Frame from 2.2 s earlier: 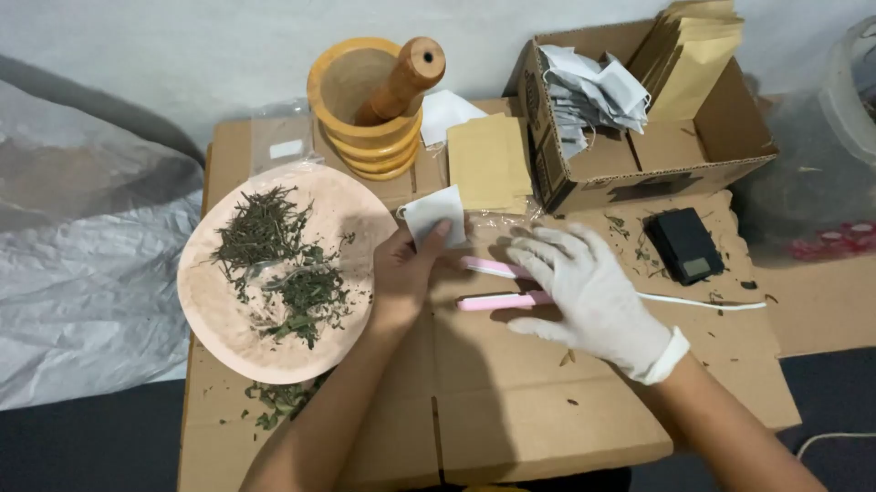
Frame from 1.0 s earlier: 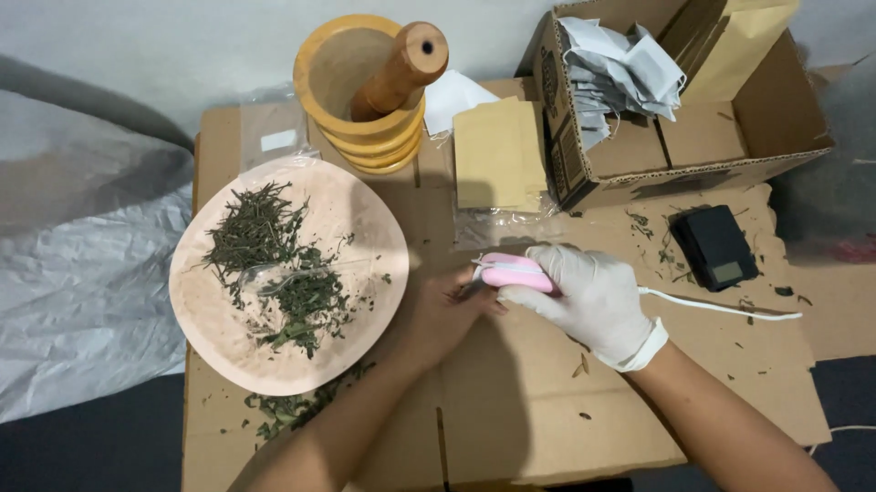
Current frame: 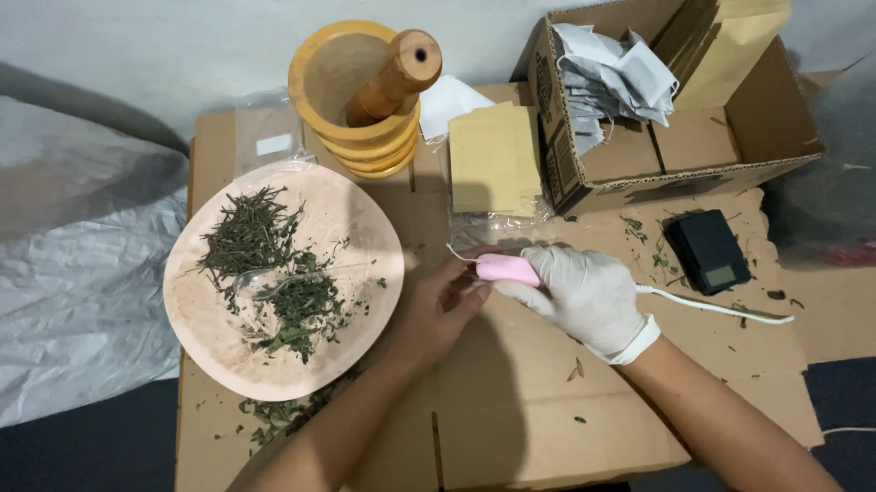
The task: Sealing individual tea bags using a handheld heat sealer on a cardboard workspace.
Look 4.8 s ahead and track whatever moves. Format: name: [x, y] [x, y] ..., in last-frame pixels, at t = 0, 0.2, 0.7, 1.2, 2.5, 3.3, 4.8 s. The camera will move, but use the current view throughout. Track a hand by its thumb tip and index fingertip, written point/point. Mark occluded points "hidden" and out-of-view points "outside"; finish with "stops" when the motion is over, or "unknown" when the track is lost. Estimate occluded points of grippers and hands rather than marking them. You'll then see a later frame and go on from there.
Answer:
pink handheld heat sealer: [524, 272] [527, 275] [526, 281] [533, 288] [527, 288] stops
left hand: [491, 287]/[493, 248] [490, 288]/[495, 254] [496, 286]/[498, 260] [509, 305]/[511, 266] [496, 296]/[492, 309] [492, 297]/[493, 303] [496, 285]/[484, 309]
right hand: [505, 282]/[528, 262] [504, 285]/[529, 261] [508, 294]/[523, 269] [519, 297]/[533, 282] [509, 299]/[527, 279] [511, 300]/[527, 277] [507, 294]/[524, 273]

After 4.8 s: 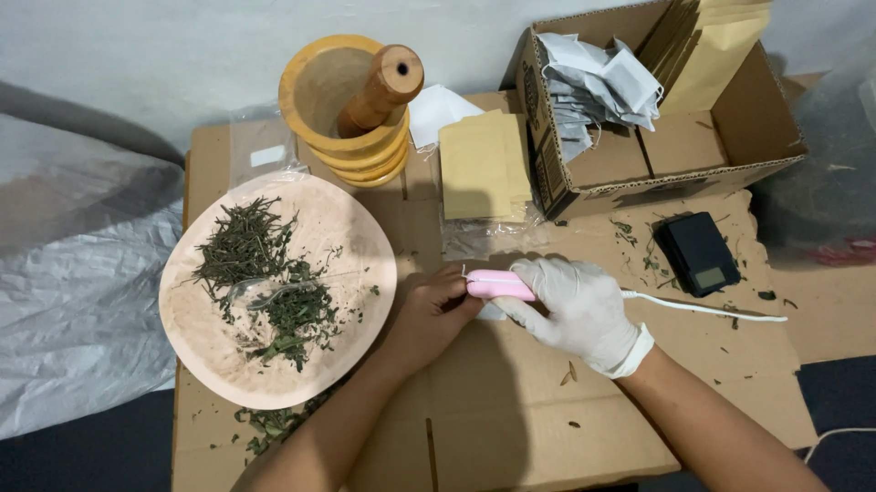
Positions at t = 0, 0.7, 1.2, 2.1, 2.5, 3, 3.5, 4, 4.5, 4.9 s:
pink handheld heat sealer: [515, 286] [506, 273] [508, 285] [507, 283] [505, 280] [504, 281] [500, 275] [503, 278] stops
white tea bag with string: [490, 306] [485, 299] [486, 305] [490, 310] [489, 305] [482, 301] [481, 301] [474, 296] [478, 298] [485, 302]
left hand: [487, 289]/[475, 313] [475, 285]/[476, 297] [483, 290]/[480, 306] [485, 310]/[491, 295] [479, 297]/[483, 292] [460, 277]/[466, 295] [468, 262]/[475, 283] [497, 304]/[488, 289] [486, 304]/[488, 284] [480, 301]/[485, 290]
right hand: [499, 298]/[515, 277] [492, 288]/[509, 264] [492, 298]/[510, 276] [496, 290]/[504, 264] [501, 290]/[499, 256] [495, 288]/[487, 260] [498, 286]/[485, 256] [498, 297]/[505, 264] stops

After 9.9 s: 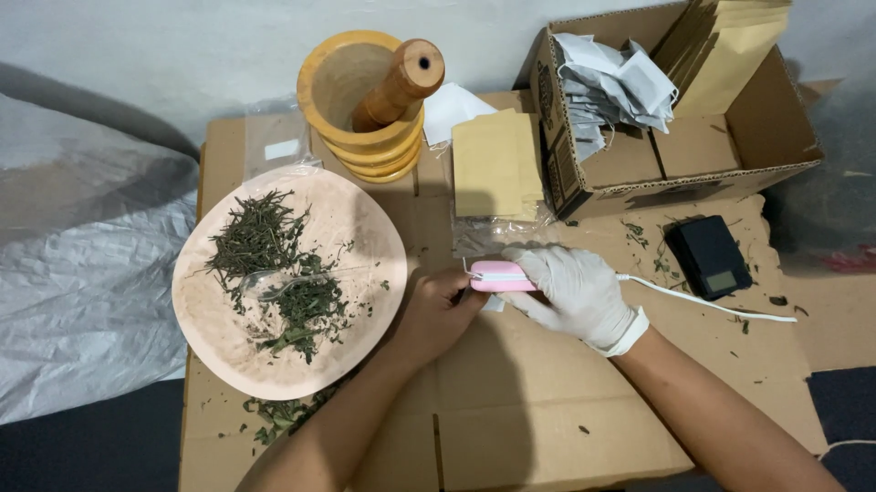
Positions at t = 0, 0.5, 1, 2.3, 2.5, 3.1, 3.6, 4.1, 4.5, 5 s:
left hand: [485, 287]/[484, 297] [483, 289]/[480, 297] [485, 277]/[469, 303] [492, 276]/[468, 314] [488, 291]/[469, 320] [493, 282]/[469, 308] [491, 277]/[466, 312] [496, 283]/[481, 311] [497, 292]/[486, 311] [492, 282]/[462, 314]

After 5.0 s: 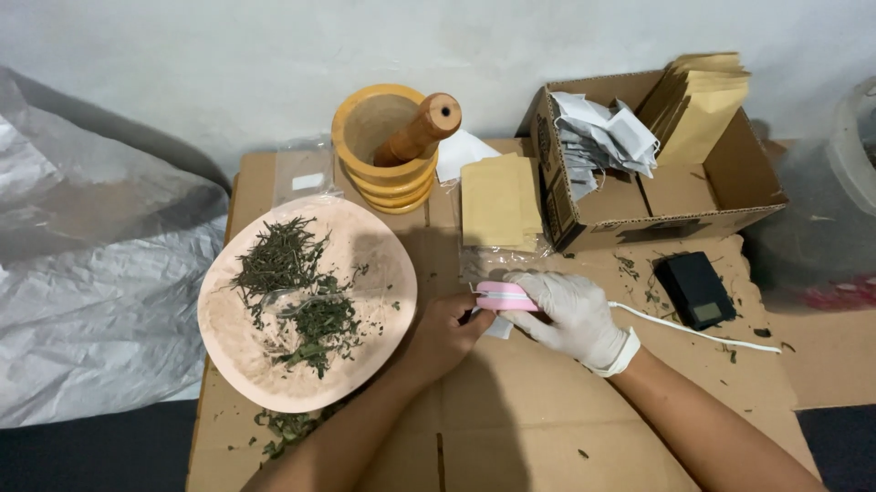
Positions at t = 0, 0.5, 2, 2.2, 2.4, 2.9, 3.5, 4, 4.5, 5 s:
pink handheld heat sealer: [520, 298] [509, 286] [495, 304] [498, 295] [496, 290] [498, 294] stops
white tea bag with string: [500, 324] [493, 317] [477, 327] [479, 320] [478, 316] [481, 318] stops
left hand: [495, 305]/[467, 333] [491, 297]/[475, 321] [467, 305]/[459, 324] [472, 298]/[460, 322] [477, 291]/[450, 314] [474, 294]/[454, 318] [477, 294]/[464, 312] [476, 297]/[462, 316] [474, 303]/[474, 312] [475, 303]/[466, 325]
right hand: [504, 311]/[510, 283] [488, 296]/[491, 272] [479, 319]/[486, 291] [483, 312]/[490, 286] [483, 307]/[489, 281] [482, 310]/[491, 283] [484, 307]/[491, 280] [481, 311]/[490, 284] [484, 306]/[500, 292] [483, 309]/[497, 294]

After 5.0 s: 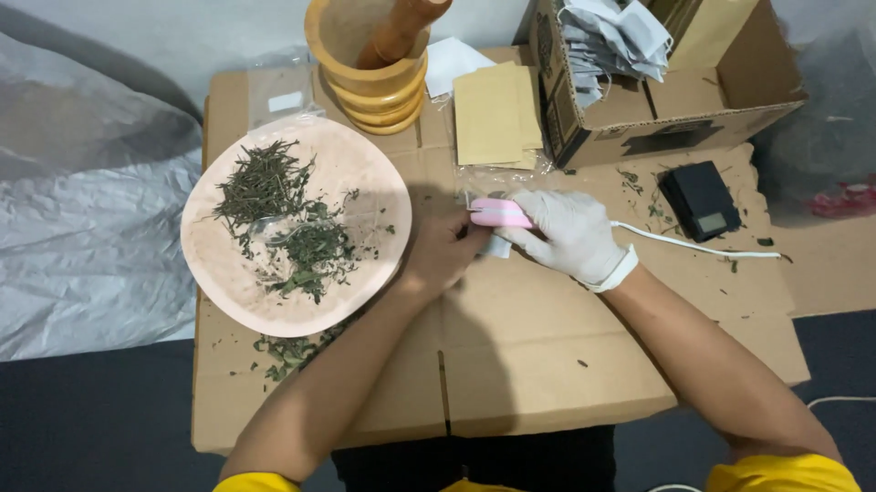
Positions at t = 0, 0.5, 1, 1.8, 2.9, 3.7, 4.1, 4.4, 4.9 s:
pink handheld heat sealer: [515, 215] [513, 213] [518, 216] [519, 217] [565, 221] [548, 219] [544, 228] stops
left hand: [488, 224]/[480, 246] [487, 225]/[478, 248] [488, 223]/[479, 248] [502, 227]/[478, 256] [502, 226]/[472, 262] [499, 219]/[501, 234] [502, 233]/[505, 249] [501, 228]/[496, 255] [501, 229]/[492, 256]
right hand: [497, 227]/[513, 212] [499, 233]/[513, 209] [498, 230]/[510, 208] [504, 226]/[514, 211] [546, 237]/[550, 216] [520, 254]/[530, 197] [511, 245]/[535, 225] [508, 241]/[537, 223] [505, 240]/[533, 225]

